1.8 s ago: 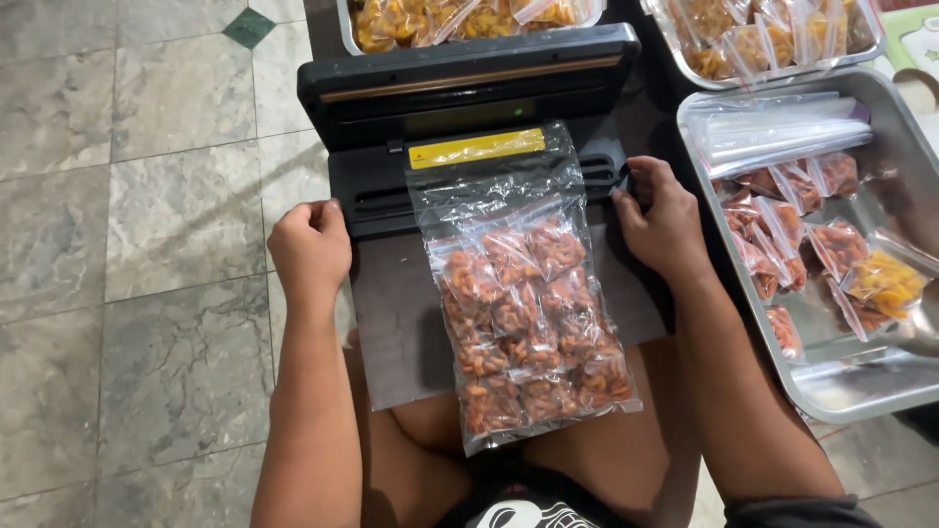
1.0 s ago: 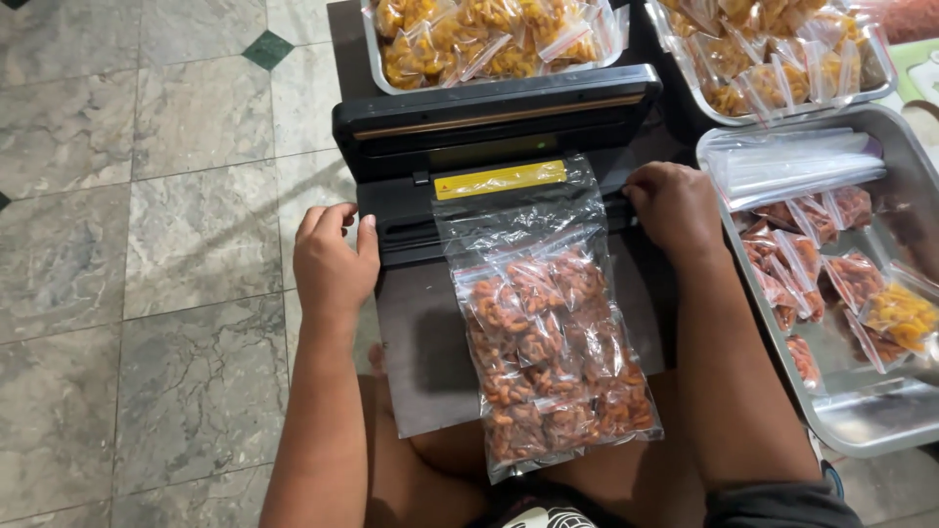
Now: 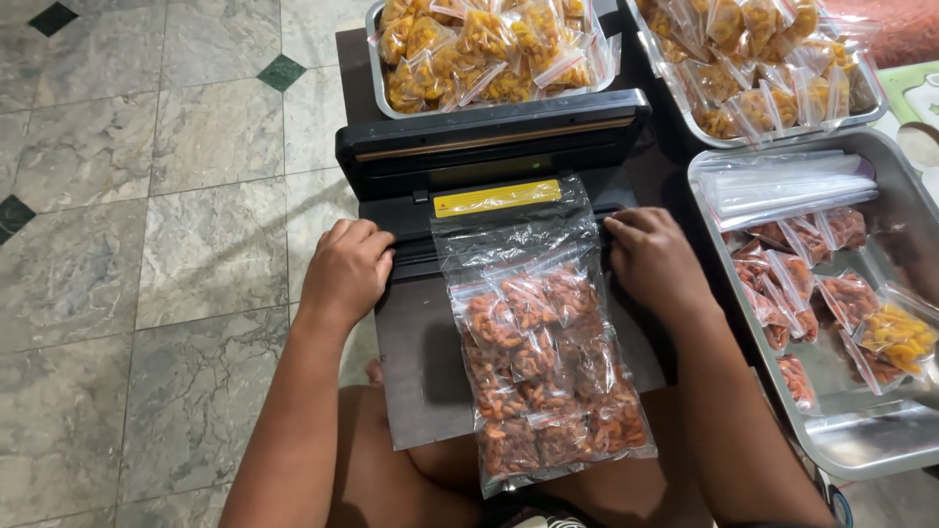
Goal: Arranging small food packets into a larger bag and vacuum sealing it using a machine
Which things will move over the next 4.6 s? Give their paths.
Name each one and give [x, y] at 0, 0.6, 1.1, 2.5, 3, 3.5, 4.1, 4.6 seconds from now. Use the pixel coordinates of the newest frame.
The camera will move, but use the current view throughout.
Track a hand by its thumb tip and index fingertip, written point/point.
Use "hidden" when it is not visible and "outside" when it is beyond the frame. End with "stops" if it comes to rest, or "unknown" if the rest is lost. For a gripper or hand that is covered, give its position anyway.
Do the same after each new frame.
left hand: [392, 253]/[392, 242] [406, 260]/[399, 253] [394, 240]/[396, 238] [432, 225]/[423, 237] [435, 267]/[438, 293] [447, 264]/[455, 278] [479, 244]/[494, 228] [494, 264]/[472, 212]
right hand: [616, 245]/[603, 224] [613, 253]/[604, 216] [617, 220]/[616, 213] [590, 187]/[595, 161] [610, 238]/[610, 276] [599, 233]/[595, 255] [581, 219]/[575, 211] [551, 259]/[573, 201]

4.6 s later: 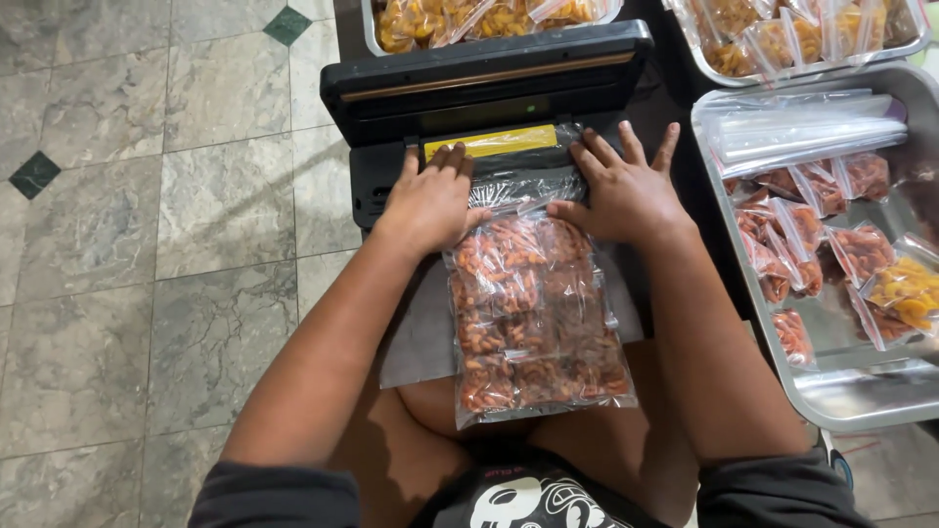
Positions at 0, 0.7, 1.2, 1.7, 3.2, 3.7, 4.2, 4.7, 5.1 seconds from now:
black and grey vacuum sealer: [490, 125] [489, 122] [491, 148] stops
left hand: [490, 214]/[470, 160] [338, 90]/[318, 70] [323, 172]/[323, 156] [334, 211]/[336, 194] [362, 200]/[364, 212] [362, 191]/[368, 200] [369, 185]/[378, 199] [373, 188]/[380, 196] [364, 195]/[376, 196]
right hand: [546, 208]/[574, 148] [661, 21]/[675, 2] [667, 135]/[667, 106] [650, 183]/[662, 148] [662, 148]/[656, 121] [639, 58]/[644, 70] unknown

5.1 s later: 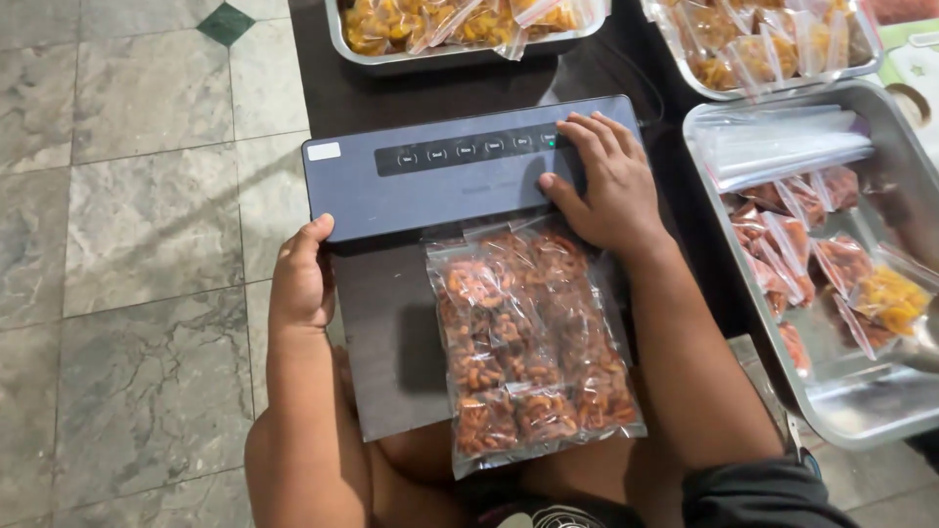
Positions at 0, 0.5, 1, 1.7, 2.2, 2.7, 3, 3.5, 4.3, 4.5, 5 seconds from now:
left hand: [335, 219]/[348, 219] [319, 221]/[349, 218] [322, 227]/[345, 219] [317, 223]/[312, 256] stops
right hand: [542, 183]/[564, 123] [510, 150]/[531, 81] [519, 151]/[523, 114] [518, 195]/[519, 120] [517, 194]/[509, 117] [518, 195]/[510, 124] [517, 196]/[515, 107] [518, 195]/[516, 108] [544, 202]/[547, 101] [545, 205]/[549, 105] [547, 205]/[545, 113]

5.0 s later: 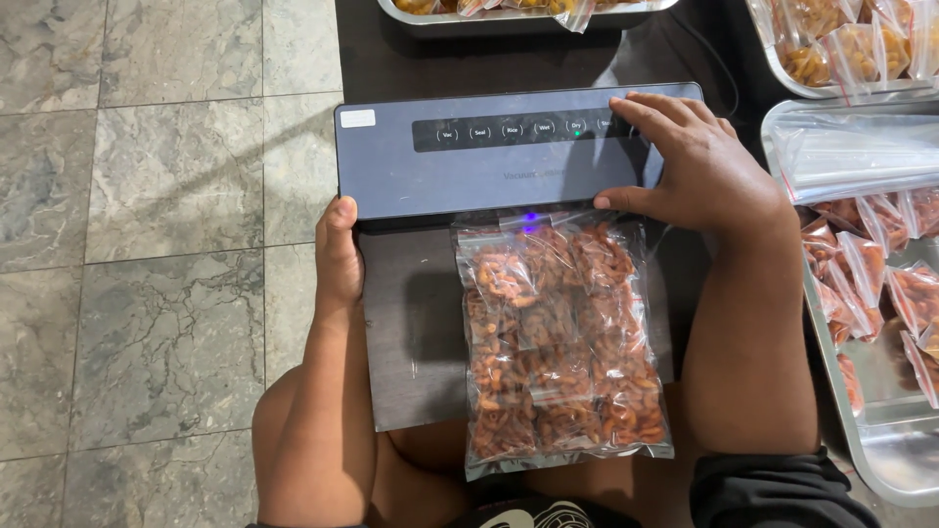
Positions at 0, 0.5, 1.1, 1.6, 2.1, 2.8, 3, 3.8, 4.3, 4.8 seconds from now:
left hand: [349, 198]/[341, 235] [349, 200]/[340, 235] [350, 201]/[341, 235] [350, 201]/[343, 234] [349, 201]/[342, 235] [349, 202]/[342, 236] [349, 202]/[342, 235] [348, 200]/[339, 234] [348, 201]/[341, 234] [353, 196]/[336, 188]
right hand: [603, 206]/[615, 101] [606, 209]/[614, 105] [607, 209]/[611, 111] [607, 208]/[609, 113] [607, 209]/[608, 116] [606, 210]/[607, 118] [606, 207]/[607, 118] [606, 208]/[606, 115] [607, 204]/[607, 112] [681, 189]/[728, 142]

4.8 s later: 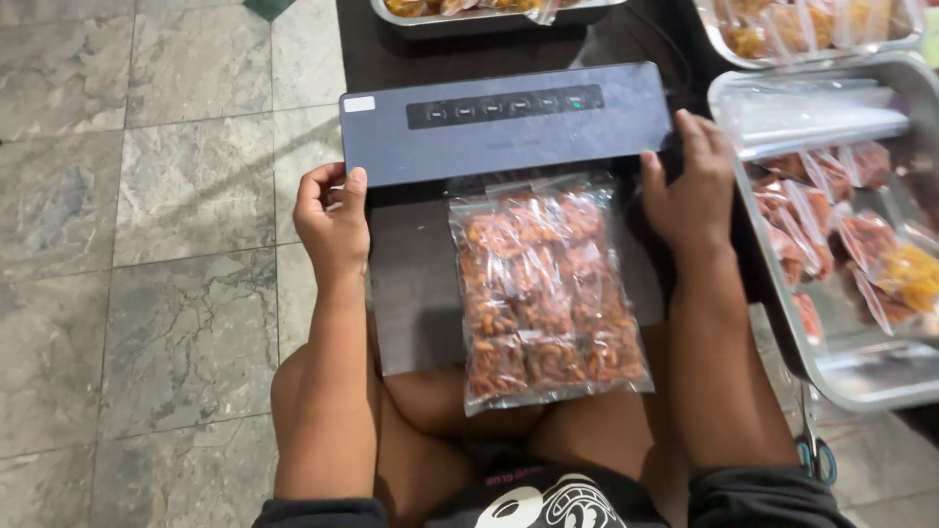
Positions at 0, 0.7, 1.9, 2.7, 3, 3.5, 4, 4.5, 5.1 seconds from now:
black and grey vacuum sealer: [506, 132] [503, 127] [505, 126] [499, 107] [495, 101] stops
left hand: [358, 172]/[343, 167] [354, 163]/[345, 168] [362, 165]/[341, 158] [328, 71]/[318, 60] [334, 53]/[316, 35] [325, 48]/[318, 27] [340, 66]/[316, 51] [434, 154]/[415, 160] [442, 134]/[434, 149]
right hand: [645, 153]/[679, 107] [656, 126]/[656, 127] [668, 119]/[666, 104] [683, 42]/[681, 21] [681, 3]/outside outside [661, 10]/[637, 23] [607, 129]/[609, 130] [593, 141]/[593, 166]

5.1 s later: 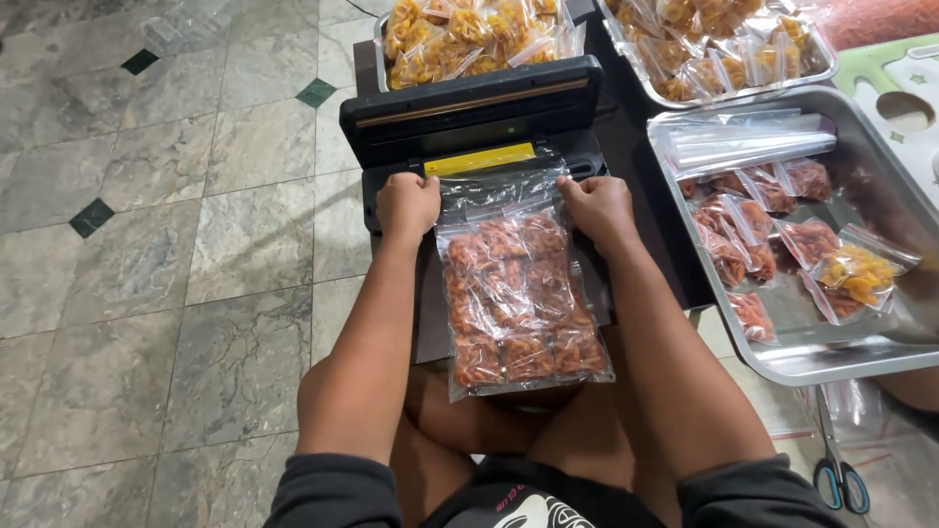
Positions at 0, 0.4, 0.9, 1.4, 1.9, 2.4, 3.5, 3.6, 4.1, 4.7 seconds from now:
large clear bag of red food packets: [515, 276] [513, 275] [522, 274] [443, 284] [161, 307] [228, 338] [319, 301] [315, 300] [316, 297] [311, 291]
left hand: [436, 182]/[433, 194] [440, 174]/[445, 190] [455, 194]/[461, 213] [361, 211]/[370, 222] [50, 264]/[81, 264] [166, 294]/[178, 307] [331, 269]/[324, 249] [349, 283]/[338, 258] [362, 255]/[343, 240] [331, 218]/[308, 191]
right hand: [563, 180]/[567, 201] [561, 165]/[560, 191] [576, 149]/[560, 171] [475, 153]/[469, 173] [218, 170]/[221, 198] [269, 259]/[263, 275] [393, 348]/[379, 341] [420, 366]/[405, 357] [560, 403]/[535, 381] [578, 378]/[555, 359]

